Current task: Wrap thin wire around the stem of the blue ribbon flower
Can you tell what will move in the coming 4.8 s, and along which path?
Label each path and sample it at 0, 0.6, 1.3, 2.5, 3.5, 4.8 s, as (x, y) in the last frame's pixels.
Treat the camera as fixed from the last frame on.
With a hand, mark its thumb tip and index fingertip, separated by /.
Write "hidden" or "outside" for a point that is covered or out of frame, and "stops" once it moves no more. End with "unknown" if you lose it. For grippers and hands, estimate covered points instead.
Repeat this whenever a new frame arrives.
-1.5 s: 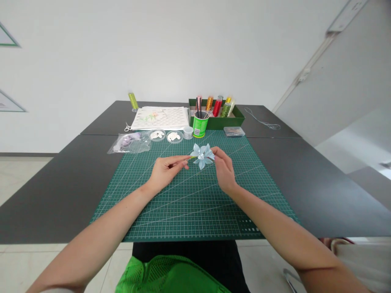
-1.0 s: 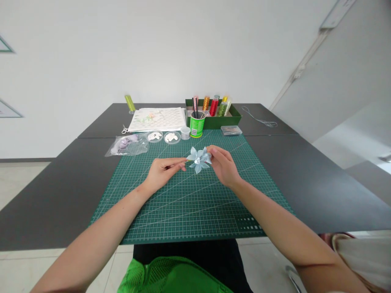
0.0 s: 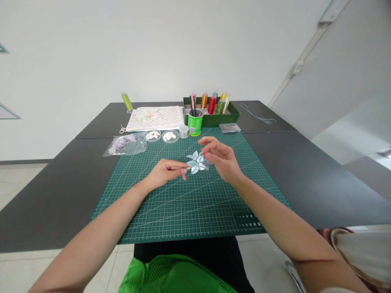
blue ribbon flower with stem: (197, 163) (199, 166) (196, 164) (199, 159) (194, 156) (210, 188)
left hand: (190, 172)/(189, 177) (190, 174)/(191, 176) (186, 169)/(191, 164) (187, 167)/(192, 161) (182, 166)/(185, 165) (194, 197)/(197, 201)
right hand: (203, 155)/(203, 155) (203, 159)/(202, 160) (202, 165)/(201, 161) (189, 175)/(184, 177) (200, 177)/(192, 178) (201, 164)/(192, 161)

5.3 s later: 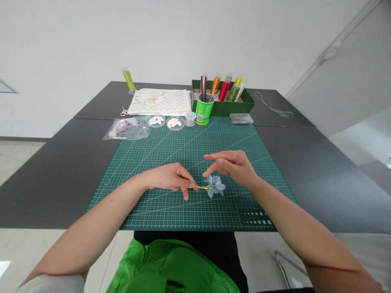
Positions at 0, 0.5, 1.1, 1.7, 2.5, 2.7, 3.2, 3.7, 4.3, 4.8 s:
blue ribbon flower with stem: (213, 186) (217, 183) (214, 167) (193, 128) (211, 174) (212, 175) (219, 174) (216, 152) (206, 134) (196, 122)
left hand: (199, 189)/(200, 195) (199, 190)/(201, 194) (193, 176)/(198, 177) (183, 150)/(186, 145) (194, 184)/(198, 185) (195, 185)/(199, 187) (196, 181)/(198, 186) (194, 165)/(201, 158) (193, 156)/(197, 150) (185, 146)/(189, 140)
right hand: (215, 161)/(200, 159) (211, 150)/(200, 147) (205, 156)/(199, 157) (205, 176)/(199, 180) (216, 161)/(199, 159) (215, 157)/(198, 157) (215, 144)/(196, 158) unknown

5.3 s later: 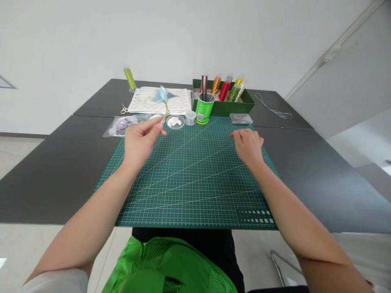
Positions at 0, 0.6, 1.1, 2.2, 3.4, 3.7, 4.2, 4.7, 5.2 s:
blue ribbon flower with stem: (164, 97) (200, 131) (210, 166) (218, 156) (216, 176) (219, 180) (221, 174) (215, 149) (205, 132)
left hand: (162, 124)/(164, 117) (188, 150)/(193, 144) (192, 171)/(196, 174) (195, 164)/(200, 162) (193, 179)/(200, 183) (195, 182)/(202, 185) (195, 176)/(201, 178) (192, 159)/(198, 151) (191, 152)/(195, 147)
right hand: (232, 131)/(230, 138) (199, 164)/(191, 165) (212, 164)/(203, 163) (203, 158)/(203, 161) (214, 158)/(206, 157) (210, 152)/(203, 151) (206, 154)/(200, 154) (202, 167)/(198, 168) (221, 138)/(222, 136)

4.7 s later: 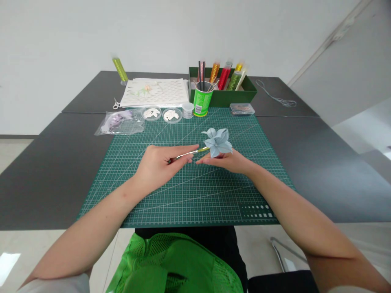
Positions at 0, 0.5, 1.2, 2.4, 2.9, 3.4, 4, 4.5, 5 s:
blue ribbon flower with stem: (216, 143) (203, 125) (209, 148) (216, 151) (190, 117) (201, 144) (220, 178) (213, 141) (203, 126)
thin green wire: hidden hidden hidden hidden (187, 153) (195, 161) (201, 162) hidden hidden
left hand: (190, 156)/(196, 147) (189, 148)/(193, 143) (190, 159)/(196, 157) (190, 160)/(195, 160) (175, 136)/(177, 131) (183, 155)/(187, 155) (195, 181)/(199, 186) (188, 151)/(193, 144) (187, 146)/(190, 139)
right hand: (202, 163)/(198, 164) (221, 131)/(222, 128) (214, 167)/(200, 168) (200, 158)/(195, 158) (200, 174)/(193, 174) (214, 173)/(203, 173) (216, 144)/(198, 143) (209, 144)/(208, 160) (229, 125)/(228, 129)

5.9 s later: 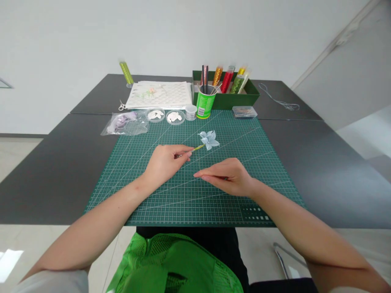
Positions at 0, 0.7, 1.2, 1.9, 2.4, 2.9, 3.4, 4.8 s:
blue ribbon flower with stem: (208, 141) (226, 182) (223, 157) (214, 148) (226, 178) (227, 192) (228, 191) (222, 152)
thin green wire: (195, 164) (205, 164) (205, 168) (205, 174) hidden hidden hidden hidden
left hand: (191, 153)/(194, 149) (199, 182)/(206, 186) (196, 165)/(204, 163) (194, 160)/(199, 158) (201, 176)/(203, 175) (207, 179)/(202, 181) (206, 180)/(209, 179) (201, 160)/(207, 155)
right hand: (203, 178)/(193, 179) (210, 149)/(203, 148) (210, 170)/(204, 172) (221, 194)/(211, 193) (236, 184)/(218, 176) (240, 163)/(216, 159) (234, 155)/(210, 157) (239, 141)/(225, 170)

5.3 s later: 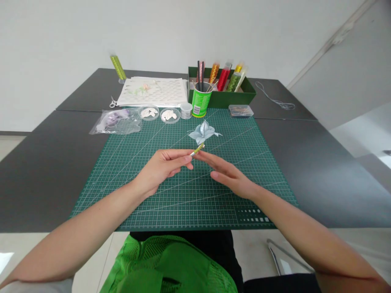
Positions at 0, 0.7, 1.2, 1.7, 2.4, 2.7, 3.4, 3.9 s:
blue ribbon flower with stem: (203, 134) (212, 161) (233, 205) (228, 173) (202, 129) (193, 120) (217, 168) (213, 163)
thin green wire: hidden hidden (210, 184) (203, 174) (196, 163) (193, 164) (195, 148) (197, 151)
left hand: (195, 158)/(198, 153) (195, 174)/(201, 173) (205, 207)/(211, 213) (199, 183)/(205, 185) (186, 151)/(188, 146) (178, 144)/(181, 138) (191, 174)/(196, 178) (189, 176)/(198, 180)
right hand: (209, 174)/(198, 152) (224, 188)/(212, 185) (216, 167)/(207, 165) (210, 163)/(204, 163) (206, 181)/(199, 181) (210, 193)/(202, 192) (200, 123)/(192, 129) (208, 126)/(196, 129)

